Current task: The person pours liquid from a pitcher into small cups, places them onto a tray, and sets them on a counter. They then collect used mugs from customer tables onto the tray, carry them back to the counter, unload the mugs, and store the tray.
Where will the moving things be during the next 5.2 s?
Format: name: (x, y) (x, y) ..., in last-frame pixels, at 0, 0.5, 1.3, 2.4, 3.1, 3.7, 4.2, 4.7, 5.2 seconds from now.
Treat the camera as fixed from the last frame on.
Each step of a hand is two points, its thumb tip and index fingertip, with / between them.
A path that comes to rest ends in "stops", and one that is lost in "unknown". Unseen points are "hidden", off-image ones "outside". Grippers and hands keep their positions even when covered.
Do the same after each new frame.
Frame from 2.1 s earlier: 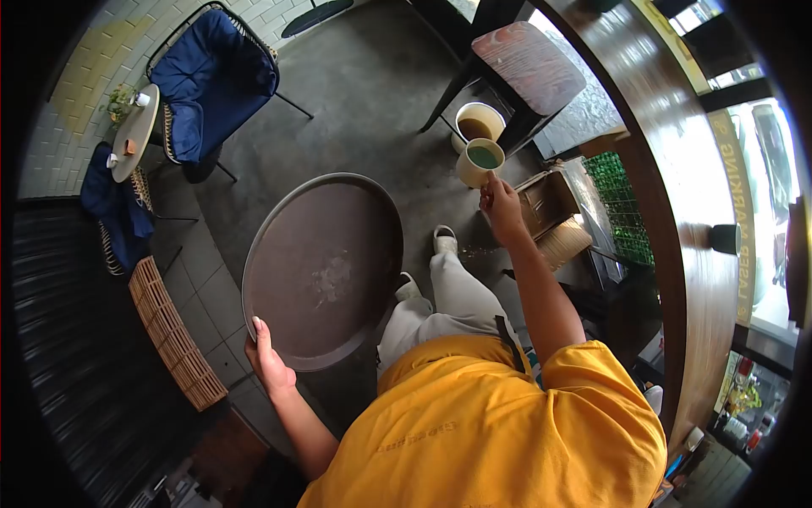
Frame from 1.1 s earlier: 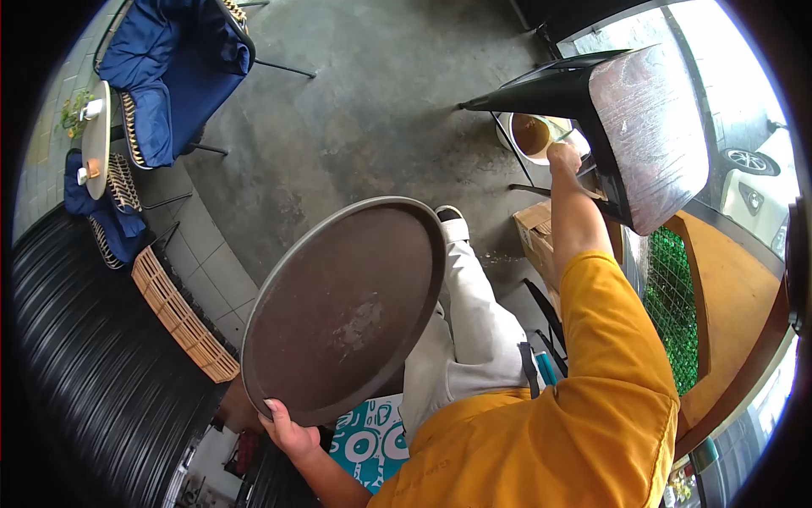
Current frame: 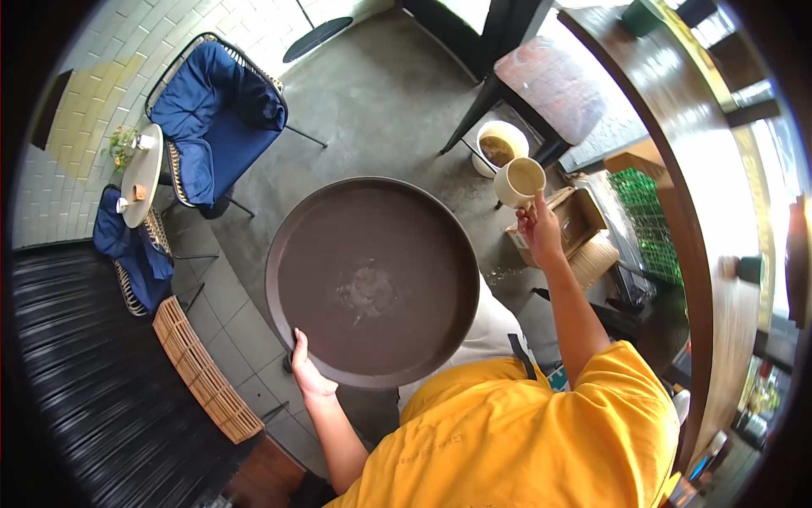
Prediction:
round dark brown tray: (372, 282) (503, 342) (627, 462) (700, 408) (683, 424) (577, 431) (445, 374) (411, 251) (378, 220)
wide cream mug: (519, 182) (579, 339) (670, 486) (724, 393) (716, 392) (626, 382) (443, 307) (376, 202) (347, 193)
white mug with dark-stained inside: (718, 442) (718, 442) (718, 442) (716, 447) (741, 441) (725, 380) (595, 273) (535, 153) (553, 133)
left hand: (298, 331)/(313, 314) (412, 335)/(436, 327) (619, 466)/(624, 460) (716, 394)/(713, 395) (672, 445)/(676, 435) (497, 489)/(511, 473) (368, 446)/(378, 424) (350, 346)/(359, 316) (317, 296)/(327, 272)
right hand: (540, 190)/(524, 205) (590, 357)/(566, 365) (661, 500)/(651, 492) (716, 459)/(711, 455) unknown

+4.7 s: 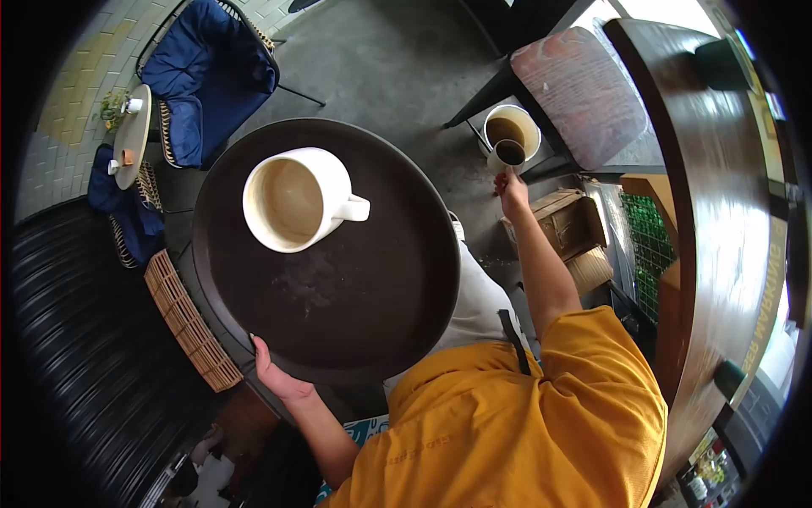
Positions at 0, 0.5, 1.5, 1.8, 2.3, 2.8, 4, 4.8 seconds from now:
round dark brown tray: (326, 251) (310, 213) (318, 225) (287, 253) (254, 307) (246, 325) (108, 237) (89, 188)
wide cream mug: (297, 199) (285, 182) (307, 182) (264, 193) (218, 242) (212, 267) (92, 205) (81, 166)
white mug with dark-stained inside: (506, 157) (533, 134) (506, 143) (478, 166) (268, 360) (212, 415) (102, 273) (79, 215)
left hand: (256, 336)/(267, 309) (239, 283)/(252, 261) (251, 302)/(261, 280) (238, 336)/(246, 314) (230, 364)/(236, 343) (225, 365)/(229, 349) (118, 288)/(117, 271) (87, 224)/(90, 214)
right hand: (508, 165)/(500, 172) (525, 136)/(530, 144) (517, 149)/(509, 159) (502, 176)/(495, 191) (342, 366)/(338, 361) (240, 402)/(254, 394) (99, 174)/(107, 170) (83, 138)/(91, 136)

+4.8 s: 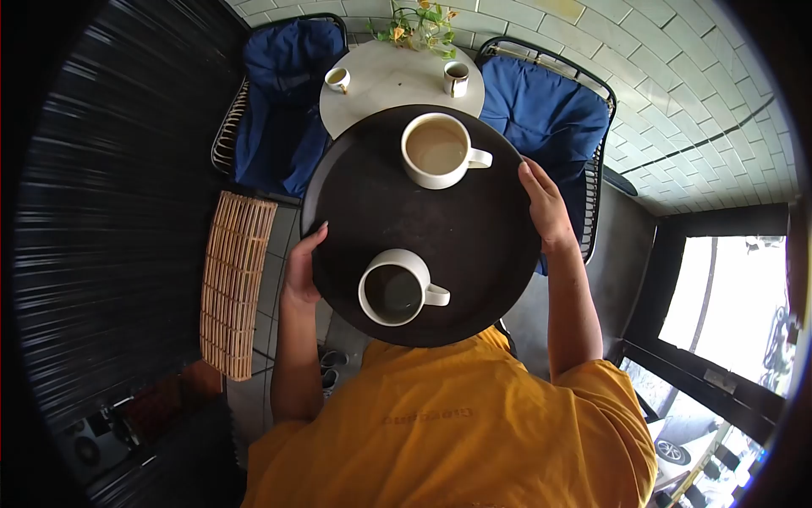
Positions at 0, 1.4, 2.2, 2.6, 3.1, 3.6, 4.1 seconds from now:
round dark brown tray: (422, 226) (364, 120) (553, 341) (594, 390) (626, 383) (625, 381) (617, 377)
wide cream mug: (436, 150) (370, 82) (602, 317) (627, 381) (646, 369) (641, 353) (633, 343)
white mug with dark-stained inside: (395, 287) (328, 160) (513, 345) (571, 392) (613, 390) (615, 407) (607, 411)
white printed mug with gold handle: (455, 79) (488, 106) (540, 420) (569, 453) (597, 433) (596, 426) (598, 416)
left hand: (324, 230)/(347, 225) (286, 111)/(306, 110) (544, 274)/(547, 289) (609, 338)/(606, 353) (645, 342)/(640, 349) (639, 360)/(635, 362) (629, 365)/(623, 363)
right hand: (523, 163)/(507, 157) (472, 108)/(476, 122) (529, 417)/(514, 428) (566, 450)/(551, 454) (595, 431)/(589, 435) (596, 417)/(593, 418) (594, 410)/(592, 410)

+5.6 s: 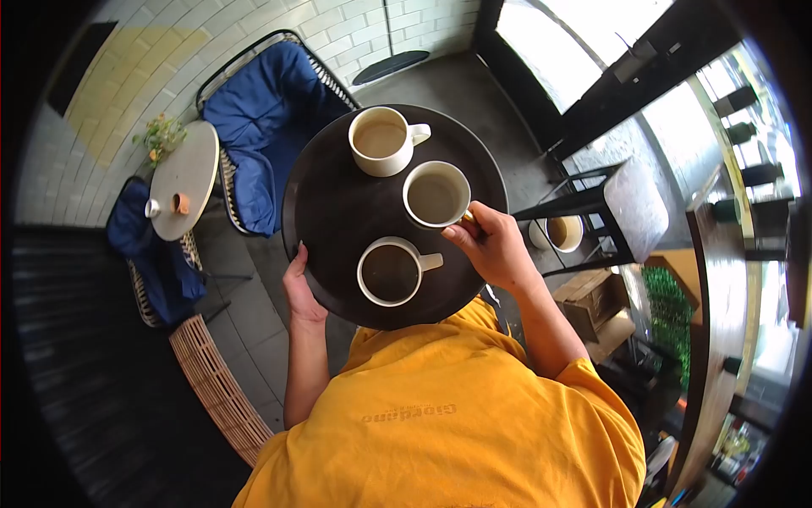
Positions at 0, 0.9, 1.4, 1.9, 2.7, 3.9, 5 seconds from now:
round dark brown tray: (395, 217) (371, 257) (363, 366) outside outside outside outside
wide cream mug: (381, 141) (327, 204) (305, 334) outside outside outside outside
white mug with dark-stained inside: (390, 271) (409, 298) (414, 394) outside outside outside outside
white printed mug with gold handle: (436, 196) (403, 217) (388, 332) outside outside outside outside
left hand: (302, 244)/(323, 228) (321, 327)/(332, 303) (346, 429)/(347, 407) outside outside outside outside
right hand: (443, 231)/(474, 233) (424, 159)/(416, 159) (383, 265)/(375, 256) (372, 491)/(363, 476) outside outside outside

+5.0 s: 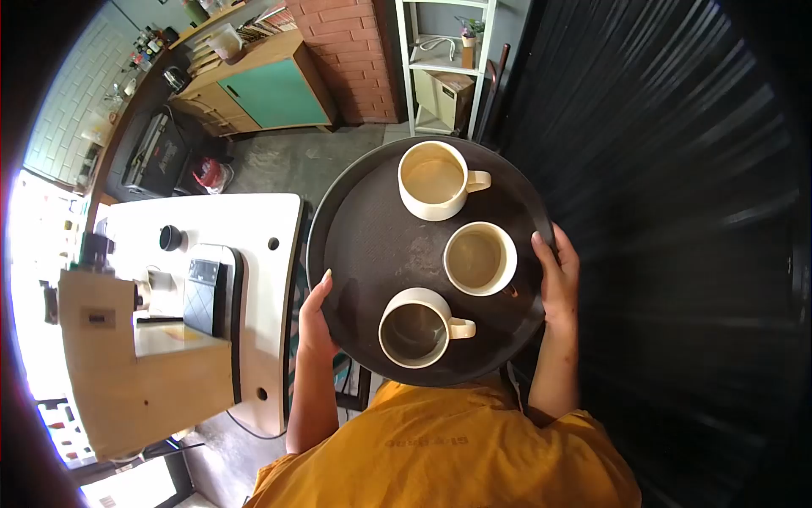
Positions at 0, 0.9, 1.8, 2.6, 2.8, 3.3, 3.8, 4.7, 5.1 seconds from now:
round dark brown tray: (430, 260) (377, 54) (258, 50) (252, 48) (255, 51) (262, 51) (266, 49) stops
wide cream mug: (433, 180) (368, 19) (248, 39) (257, 37) (263, 38) (273, 38) (276, 35) stops
white mug with dark-stained inside: (415, 328) (379, 84) (261, 58) (243, 60) (245, 62) (251, 62) stops
white printed mug with gold handle: (480, 259) (408, 43) (274, 40) (263, 44) (264, 46) (270, 48) (275, 45) (276, 47) (278, 51)
left hand: (325, 277)/(347, 266) (313, 78)/(329, 79) (223, 80)/(221, 84) (223, 64)/(225, 68) (227, 61)/(230, 64) (235, 57)/(241, 59) (241, 55)/(245, 55) (244, 53)/(248, 54) (245, 63)/(248, 62)
right hand: (537, 233)/(533, 219) (437, 21)/(436, 25) (289, 21)/(288, 23) (279, 30)/(284, 31) (284, 36)/(291, 38) (291, 40)/(298, 41) stops

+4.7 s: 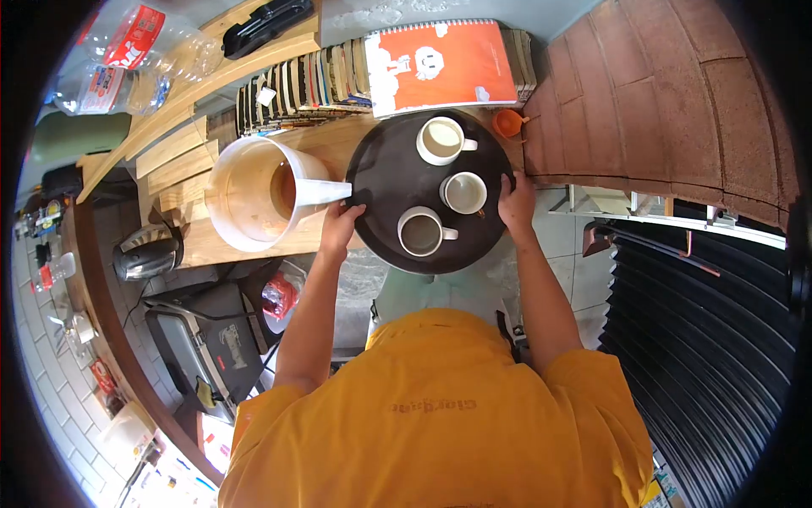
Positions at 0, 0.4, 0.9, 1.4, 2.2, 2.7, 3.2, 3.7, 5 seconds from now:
round dark brown tray: (430, 192) (436, 195) (456, 286) (461, 438) (404, 490) stops
wide cream mug: (440, 141) (446, 147) (509, 270) (494, 461) outside outside outside outside outside
white mug with dark-stained inside: (420, 231) (423, 238) (417, 316) (436, 441) (403, 495) (412, 498) (413, 501) outside (507, 497)
white printed mug with gold handle: (463, 193) (465, 199) (476, 323) (450, 463) (389, 502) (389, 502) (389, 504) outside outside
left hand: (363, 205)/(359, 191) (362, 216)/(358, 202) (389, 244)/(397, 221) (484, 402)/(502, 394) (442, 493)/(450, 492) (446, 498)/(450, 495) (441, 505)/(448, 500) outside (494, 497)/(513, 501)
right hand: (504, 176)/(512, 171) (513, 182)/(519, 186) (522, 339)/(519, 345) (450, 486)/(445, 484) (372, 507)/(366, 504) (369, 505)/(363, 501) (366, 504)/(361, 501) outside outside

